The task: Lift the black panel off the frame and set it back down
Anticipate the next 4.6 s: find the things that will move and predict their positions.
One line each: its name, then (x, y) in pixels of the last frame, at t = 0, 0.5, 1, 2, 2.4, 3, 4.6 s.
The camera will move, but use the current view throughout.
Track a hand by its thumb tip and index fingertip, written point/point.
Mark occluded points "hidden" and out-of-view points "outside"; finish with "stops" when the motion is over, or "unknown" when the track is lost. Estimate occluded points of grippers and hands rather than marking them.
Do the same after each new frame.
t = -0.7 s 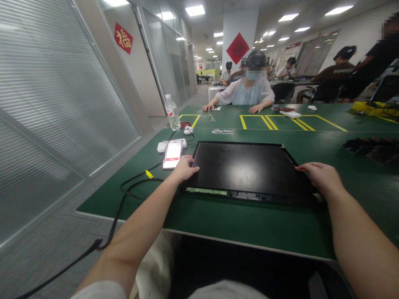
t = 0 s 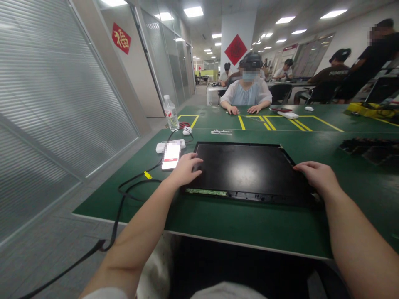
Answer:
left hand: (199, 172)/(203, 164) (197, 188)/(200, 183) (195, 188)/(198, 185) (194, 187)/(196, 183) (197, 176)/(198, 173) (190, 168)/(194, 165) (190, 155)/(188, 150)

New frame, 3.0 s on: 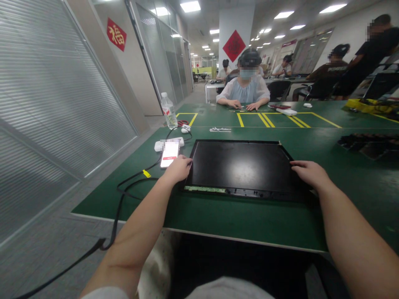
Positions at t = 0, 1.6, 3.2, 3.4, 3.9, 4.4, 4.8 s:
left hand: (189, 166)/(193, 163) (189, 153)/(187, 149) (190, 151)/(186, 148) (193, 151)/(187, 146) (195, 151)/(194, 148) (196, 151)/(196, 148) (199, 158)/(197, 149)

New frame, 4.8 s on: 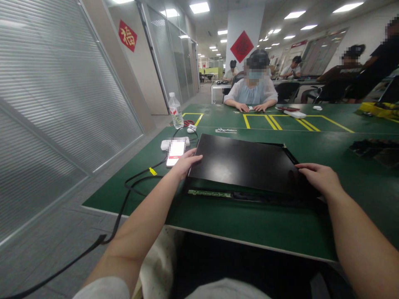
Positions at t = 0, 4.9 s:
left hand: (205, 158)/(203, 149) (207, 168)/(209, 163)

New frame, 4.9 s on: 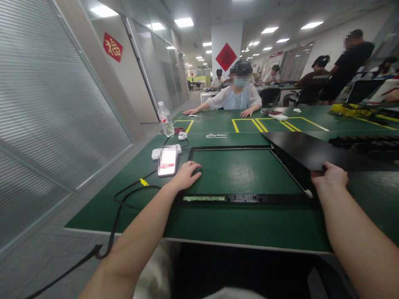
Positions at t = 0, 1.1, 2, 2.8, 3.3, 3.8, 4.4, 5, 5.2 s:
black flat panel: hidden (240, 155) (236, 162) (236, 164) (238, 167) stops
left hand: (200, 174)/(202, 169) (180, 156)/(182, 149) (188, 164)/(187, 158) (195, 167)/(191, 160) (198, 170)/(193, 163) (196, 171)/(193, 164) (198, 171)/(195, 162) stops

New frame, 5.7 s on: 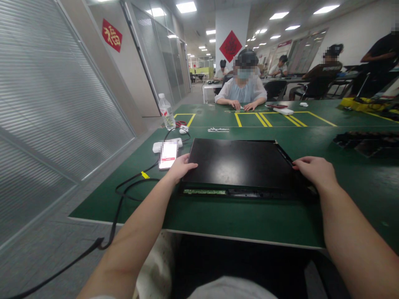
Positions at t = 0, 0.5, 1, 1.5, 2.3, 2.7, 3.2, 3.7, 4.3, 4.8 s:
left hand: (200, 166)/(198, 156) (196, 160)/(193, 155) (195, 163)/(191, 157) (193, 166)/(192, 165) (192, 167)/(193, 163) (197, 168)/(194, 156) (199, 189)/(201, 182) stops

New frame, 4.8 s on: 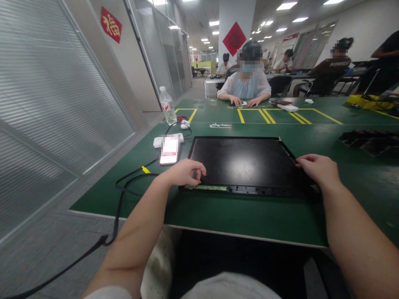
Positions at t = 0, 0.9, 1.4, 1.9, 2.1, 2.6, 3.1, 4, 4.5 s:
black monitor frame with green circuit board: (243, 190) (243, 190) (243, 190) (243, 190) (243, 190) (243, 190) (243, 190) (245, 183) (245, 182)
left hand: (197, 183)/(202, 178) (197, 183)/(203, 178) (192, 163)/(191, 163) (187, 164)/(186, 165) (187, 164)/(186, 165) (186, 164)/(187, 166) (186, 164)/(187, 165) (190, 154)/(185, 151) (190, 148)/(187, 149)
right hand: (299, 162)/(297, 163) (279, 165)/(273, 163) (299, 159)/(296, 159) (299, 168)/(295, 163) stops

